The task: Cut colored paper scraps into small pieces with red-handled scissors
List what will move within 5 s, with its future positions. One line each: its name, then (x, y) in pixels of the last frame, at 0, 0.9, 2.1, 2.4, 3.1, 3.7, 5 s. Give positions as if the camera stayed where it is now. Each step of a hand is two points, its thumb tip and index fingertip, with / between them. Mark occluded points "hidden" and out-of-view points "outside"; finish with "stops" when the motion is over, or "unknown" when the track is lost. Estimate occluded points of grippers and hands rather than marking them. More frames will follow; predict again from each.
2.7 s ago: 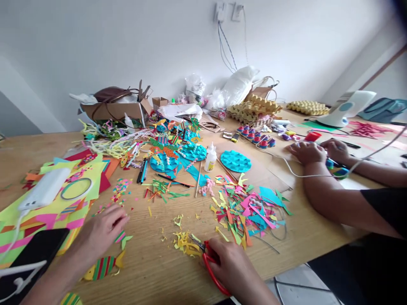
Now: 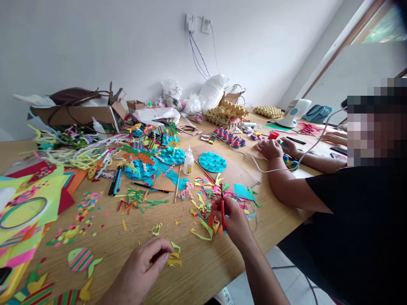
red-handled scissors: (223, 210) (221, 212) (231, 203) (224, 196) (225, 202) (226, 210) (230, 219)
orange paper scrap: (212, 220) (195, 210) (201, 224) (212, 223) (213, 228) stops
pink paper strip: hidden hidden hidden hidden hidden (215, 207) (217, 215)
left hand: (167, 252)/(174, 258) (199, 212)/(198, 217) (200, 221)/(200, 228) (209, 225)/(214, 216) (195, 216)/(201, 216) (203, 214)/(202, 210) (201, 222)/(211, 223)
right hand: (216, 209)/(215, 208) (219, 210)/(222, 212) (232, 208)/(230, 206) (222, 197)/(224, 197) unknown

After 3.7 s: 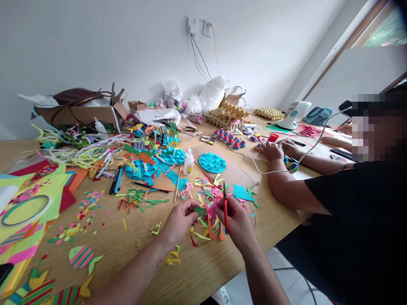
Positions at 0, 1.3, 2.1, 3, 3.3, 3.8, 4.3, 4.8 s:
red-handled scissors: (225, 210) (229, 219) (206, 225) (207, 219) (210, 235) (201, 244) (201, 246) (214, 239)
pink paper strip: (214, 207) (216, 215) (191, 229) (190, 223) (187, 214) (194, 216) (192, 219) (182, 224)
left hand: (202, 214)/(202, 210) (200, 222)/(211, 223) (192, 231)/(190, 238) (194, 226)/(192, 232) (189, 221)/(187, 228) (192, 222)/(190, 226) (193, 225)/(190, 229) (187, 220)/(184, 223)
right hand: (215, 207)/(218, 209) (218, 216)/(220, 217) (194, 222)/(197, 224) (193, 217)/(200, 219) (197, 228)/(205, 237) (193, 243)/(203, 250) (192, 242)/(204, 253) (202, 239)/(210, 249)

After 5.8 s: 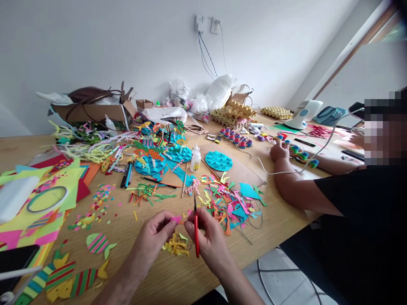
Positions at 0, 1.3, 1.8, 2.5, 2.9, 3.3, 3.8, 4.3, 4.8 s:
red-handled scissors: (196, 227) (182, 246) stops
pink paper strip: (177, 219) (171, 222) (168, 222) (171, 225) (170, 227) stops
left hand: (180, 222)/(177, 230) (172, 224)/(170, 231) (169, 223)/(167, 230) (174, 228)/(173, 234) (172, 228)/(172, 234) (170, 226)/(169, 231) (170, 230)/(170, 239) (169, 230)/(169, 237) (167, 227)/(167, 233)
right hand: (183, 225)/(191, 230) (171, 246)/(187, 253) (170, 247)/(189, 256) (170, 249)/(187, 254) (170, 249)/(189, 256) (170, 250)/(191, 256) (171, 254)/(185, 255) (170, 252)/(189, 256) (171, 251)/(191, 256)

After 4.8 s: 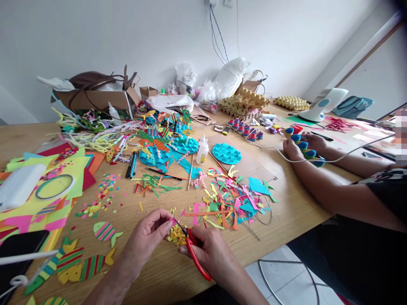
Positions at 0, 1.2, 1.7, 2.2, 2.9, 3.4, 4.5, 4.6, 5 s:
left hand: (173, 220)/(173, 226) (173, 222)/(172, 229) (176, 227)/(177, 235) (174, 227)/(176, 233) (173, 219)/(173, 227) (176, 220)/(175, 229) (174, 222)/(174, 230) (175, 223)/(175, 231) (176, 225)/(177, 233)
right hand: (177, 245)/(197, 250) (176, 247)/(195, 254) (175, 251)/(191, 252) (176, 250)/(196, 254) (175, 248)/(189, 251) stops

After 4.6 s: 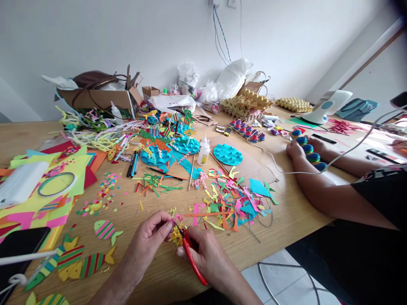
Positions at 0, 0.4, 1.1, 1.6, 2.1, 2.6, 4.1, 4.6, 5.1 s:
red-handled scissors: (186, 243) (185, 243) (187, 244) (187, 244) (186, 246) (186, 245) (190, 249) (192, 259) (219, 226)
pink paper strip: (174, 223) (174, 223) (172, 222) (170, 221) (172, 223) (174, 225) (97, 203) hidden hidden
left hand: (175, 223)/(175, 232) (177, 225)/(177, 233) (173, 223)/(172, 233) (170, 221)/(170, 229) (171, 222)/(171, 230) (172, 224)/(172, 233) (95, 203)/(98, 207) (149, 226)/(169, 225) (193, 207)/(199, 208)
right hand: (175, 248)/(191, 251) (174, 246)/(191, 251) (175, 245)/(193, 254) (174, 247)/(195, 253) (173, 253)/(191, 255) (174, 250)/(192, 253) (187, 252)/(193, 252) (191, 263)/(198, 260) (218, 225)/(220, 232)

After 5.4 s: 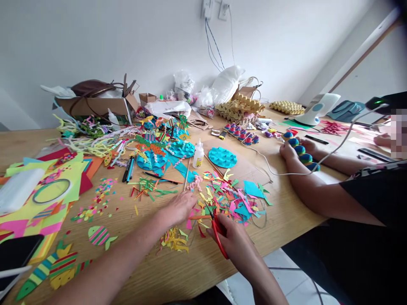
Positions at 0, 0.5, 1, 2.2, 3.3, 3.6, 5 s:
red-handled scissors: (215, 227) (225, 221) (219, 216) (213, 237) (206, 241) (200, 246) (210, 246)
small pink paper piece: (191, 215) (197, 201) (196, 217) (197, 214) (190, 218) (181, 218) (186, 215)
left hand: (196, 209)/(197, 209) (193, 201)/(198, 196) (201, 217)/(196, 219) (196, 216)/(194, 221) (195, 221)/(190, 224) (184, 222)/(181, 224) (190, 215)/(188, 220)
right hand: (212, 227)/(217, 234) (210, 218)/(215, 222) (202, 215)/(209, 217) (204, 234)/(217, 246) (195, 239)/(209, 252) (192, 247)/(202, 254) (202, 249)/(213, 253)

